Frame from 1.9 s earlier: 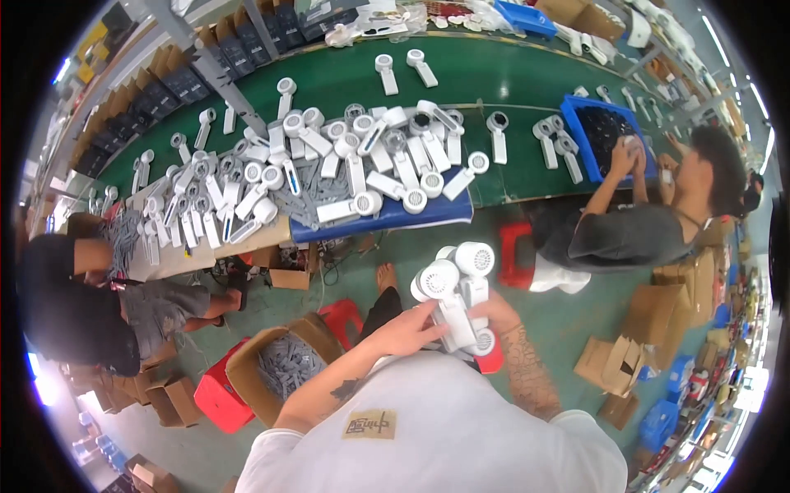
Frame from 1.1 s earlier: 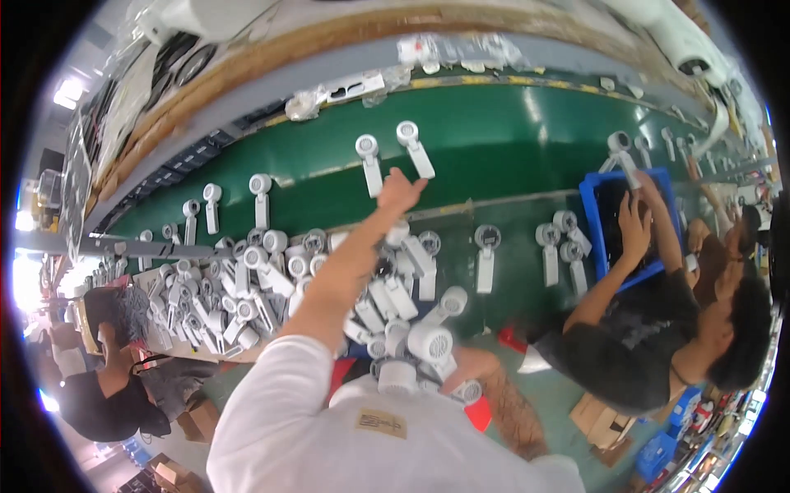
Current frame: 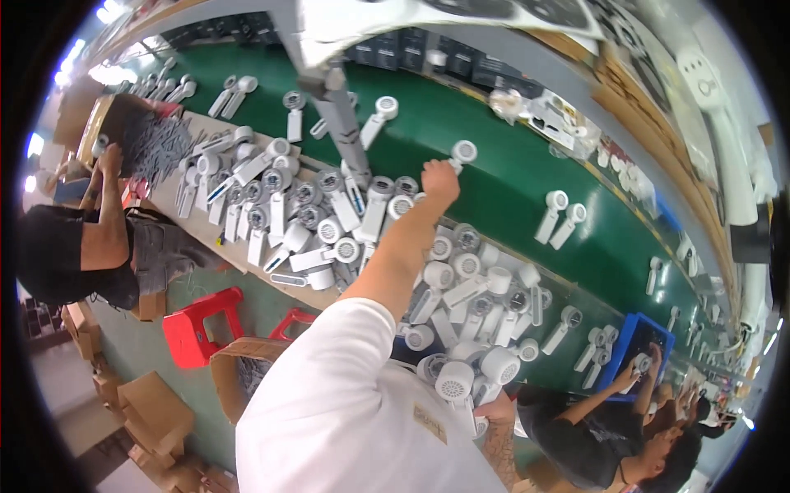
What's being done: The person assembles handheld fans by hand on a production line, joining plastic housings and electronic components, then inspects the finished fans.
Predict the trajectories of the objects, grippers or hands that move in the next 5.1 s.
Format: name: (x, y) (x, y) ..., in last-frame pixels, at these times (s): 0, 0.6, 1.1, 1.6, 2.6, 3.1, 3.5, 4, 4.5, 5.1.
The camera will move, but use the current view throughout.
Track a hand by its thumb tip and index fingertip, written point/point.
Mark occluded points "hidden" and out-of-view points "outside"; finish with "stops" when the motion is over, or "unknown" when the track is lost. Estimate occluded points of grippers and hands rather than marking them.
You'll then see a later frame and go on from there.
bunch of white handheld fans: (475, 380) (450, 358) (477, 338) (494, 332) (461, 334) (422, 325) (321, 333) (277, 398) (264, 384) hidden
white handheld fan: (454, 163) (523, 205) stops
white handheld fan: (378, 121) (381, 121) hidden hidden (454, 166) stops
white handheld fan: (326, 123) (326, 123) hidden hidden (335, 325) (351, 375) (263, 383) (265, 408) hidden hidden
left hand: (446, 175)/(441, 170) (391, 140)/(380, 135) (392, 132)/(387, 124) (396, 138)/(391, 134) (364, 317)/(361, 306) (403, 349)/(385, 324) (319, 351)/(313, 335) (273, 401)/(275, 398) (236, 359)/(226, 356) (464, 252)/(459, 238)
right hand: (472, 414)/(473, 375) (459, 392)/(454, 359) (488, 360)/(474, 340) (495, 344)/(485, 325) (477, 365)/(465, 337) (437, 345)/(427, 313) (345, 350)/(339, 321) (279, 401)/(286, 383) (276, 366)/(279, 364) (552, 310)/(558, 308)

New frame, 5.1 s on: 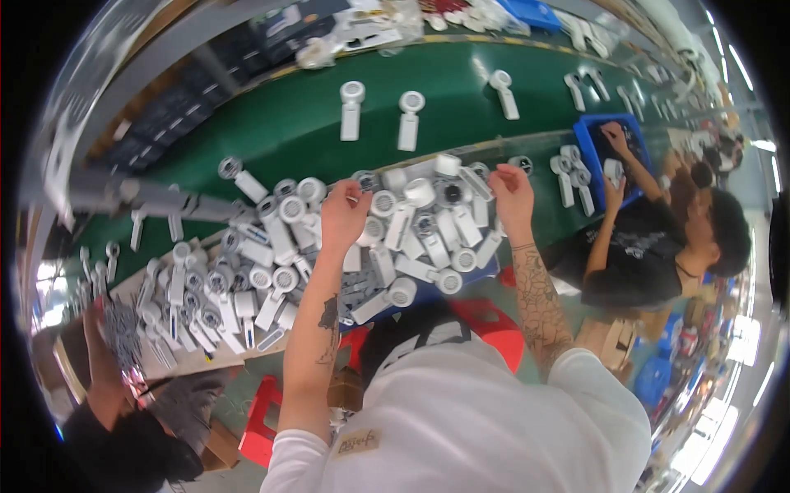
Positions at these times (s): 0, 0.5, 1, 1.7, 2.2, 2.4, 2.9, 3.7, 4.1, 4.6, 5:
white handheld fan: hidden (453, 174) (464, 176) (489, 170) (457, 179) (346, 278) (309, 414) (376, 246) stops
white fan with exposed motor: (460, 212) (460, 212) (451, 209) (474, 195) (469, 196) (383, 235) (302, 440) (346, 418) hidden hidden hidden
white handheld fan: hidden (494, 243) (494, 243) (494, 243) (494, 243) (494, 243) (494, 243) (494, 243) (489, 232) (476, 197) (363, 293)
left hand: (369, 196)/(357, 188) (465, 173)/(437, 175) (471, 226)/(449, 221) (494, 213)/(466, 203) (459, 237)/(442, 212) (378, 292)/(376, 259) (324, 446)/(313, 439) (319, 440)/(320, 447) (309, 316)/(292, 313) (428, 253)/(416, 244) (361, 287)/(356, 286)
right hand: (493, 177)/(497, 171) (467, 189)/(472, 187) (477, 195)/(471, 192) (500, 197)/(488, 192) (475, 227)/(465, 198) (390, 327)/(393, 261) (346, 430)/(328, 416) (416, 291)/(415, 285) (475, 235)/(499, 231) (468, 221)/(473, 206) (411, 276)/(406, 263)

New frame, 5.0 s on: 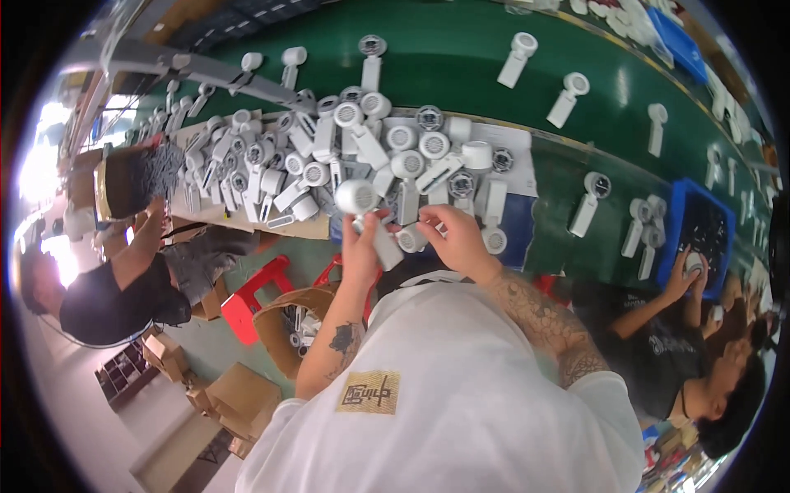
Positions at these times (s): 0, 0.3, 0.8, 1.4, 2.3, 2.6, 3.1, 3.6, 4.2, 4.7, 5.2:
white handheld fan: (368, 219) (299, 244) (289, 235) (332, 246) (326, 231) (315, 200) (326, 202) (409, 170) (543, 231) (439, 159) (424, 154)
white handheld fan: hidden hidden hidden (350, 130) (350, 130) (350, 130) (362, 125) (531, 199) hidden hidden hidden
left hand: (370, 213)/(370, 210) (287, 241)/(312, 233) (279, 227)/(306, 231) (349, 246)/(348, 241) (345, 227)/(343, 220) (330, 195)/(335, 191) (345, 199)/(340, 193) (424, 188)/(418, 170) (533, 240)/(528, 216) (449, 172)/(444, 164) (439, 164)/(436, 156)
right hand: (421, 227)/(423, 212) (362, 198)/(364, 195) (353, 204)/(350, 185) (397, 264)/(394, 252) (355, 157)/(359, 154) (378, 159)/(379, 162) (370, 149)/(381, 128) (506, 206)/(520, 198) (553, 213)/(557, 205) (483, 195)/(486, 181) (473, 185)/(472, 181)

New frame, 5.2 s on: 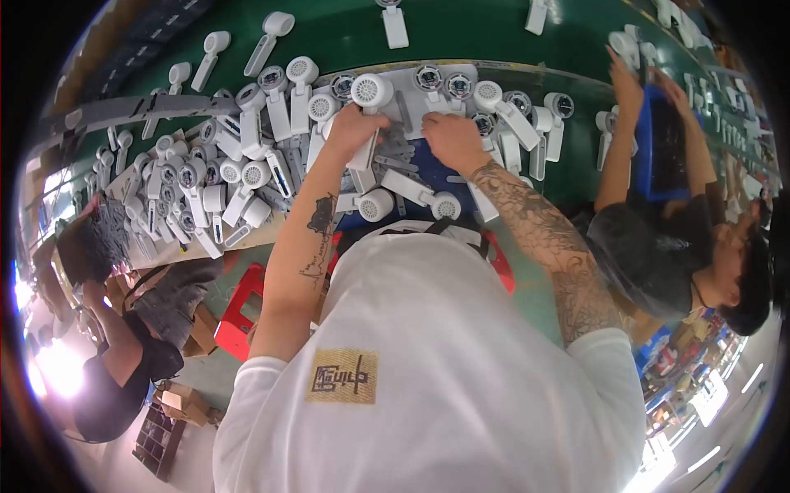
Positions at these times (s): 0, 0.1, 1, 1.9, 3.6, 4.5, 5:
white handheld fan: (367, 116) (345, 120) (186, 208) (325, 148) (147, 65) outside outside
white handheld fan: (269, 42) (269, 42) (269, 42) (269, 42) (269, 42) (355, 26) (282, 102)
grey plastic handle cover: (409, 116) (407, 118) (367, 159) (372, 170) (373, 73) hidden hidden
left hand: (386, 123)/(381, 115) (384, 119)/(378, 111) (373, 164)/(373, 127) (389, 193)/(391, 149) (395, 133)/(377, 141) (347, 25)/(357, 16) (283, 103)/(284, 95)
right hand: (428, 135)/(426, 131) (424, 134)/(423, 131) (376, 151)/(381, 143) (386, 167)/(375, 142) (397, 54)/(370, 74) (416, 27)/(441, 16) (413, 157)/(414, 150)

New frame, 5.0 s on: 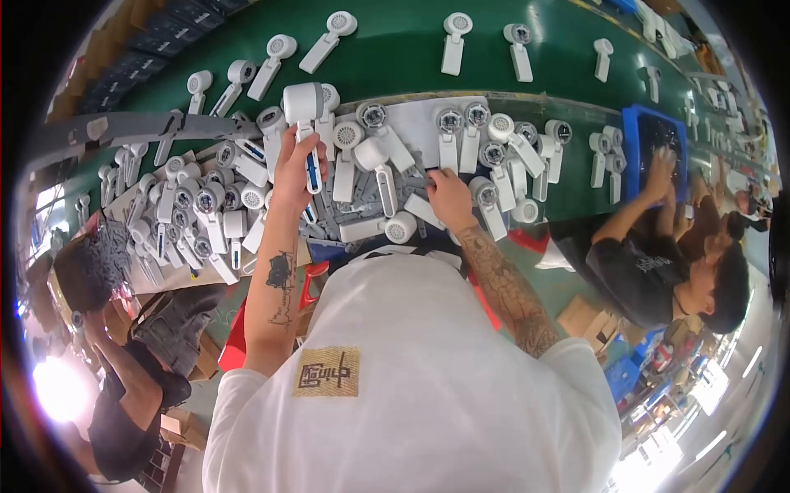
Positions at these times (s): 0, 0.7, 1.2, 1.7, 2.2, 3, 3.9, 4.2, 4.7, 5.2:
white handheld fan: (306, 133) (331, 172) (348, 166) (405, 175) (409, 188) (467, 189) (485, 121) (403, 92) (449, 102) (473, 83)
grey plastic handle cover: hidden hidden (418, 175) (399, 178) (392, 193) hidden hidden hidden hidden hidden
left hand: (315, 136)/(313, 127) (338, 164)/(331, 153) (352, 155)/(349, 147) (413, 197)/(390, 149) (415, 212)/(396, 164) (442, 206)/(429, 225) (423, 154)/(413, 130) (402, 168)/(391, 149) (420, 153)/(398, 153) (436, 146)/(425, 158)
right hand: (429, 187)/(429, 180) (409, 177)/(418, 172) (430, 179)/(434, 175) (405, 176)/(410, 169) (406, 188)/(394, 168) (457, 156)/(449, 167) (477, 102)/(466, 114) (392, 100)/(408, 102) (443, 88)/(420, 100) (461, 88)/(440, 105)

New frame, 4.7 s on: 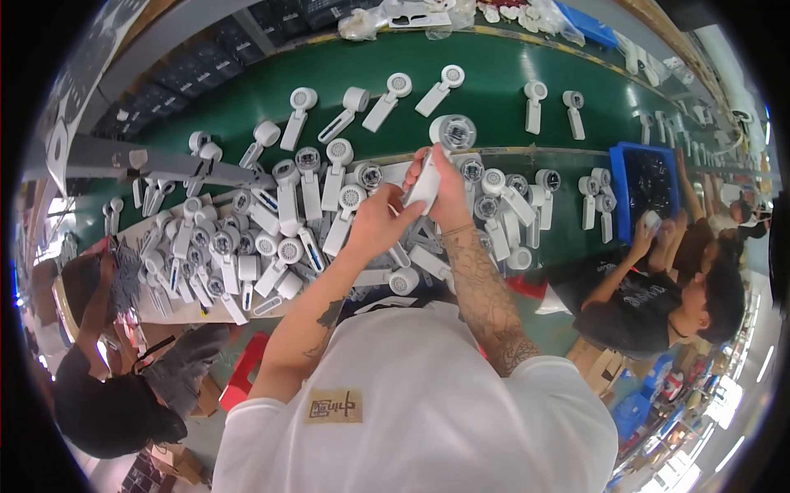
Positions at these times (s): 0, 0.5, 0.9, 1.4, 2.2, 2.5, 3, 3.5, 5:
white handheld fan: (438, 160) (458, 138) (494, 104) (513, 105) stops
white handheld fan: (386, 101) (386, 101) (403, 102) hidden hidden hidden (368, 129) (344, 203) (399, 225)
left hand: (418, 206)/(399, 207) (432, 199)/(423, 211) (407, 128)/(392, 107) (401, 136)/(390, 126) (431, 124)/(421, 107) (409, 127)/(397, 112) (361, 150)/(360, 142) (338, 203)/(342, 196) (411, 259)/(403, 218)
right hand: (437, 146)/(417, 158) (453, 145)/(435, 161) (486, 122)/(494, 126) (443, 113)/(465, 106) (490, 125)/(482, 118) (518, 134)/(531, 129) (478, 137)/(482, 131) (421, 210)/(421, 206) (407, 236)/(391, 218)

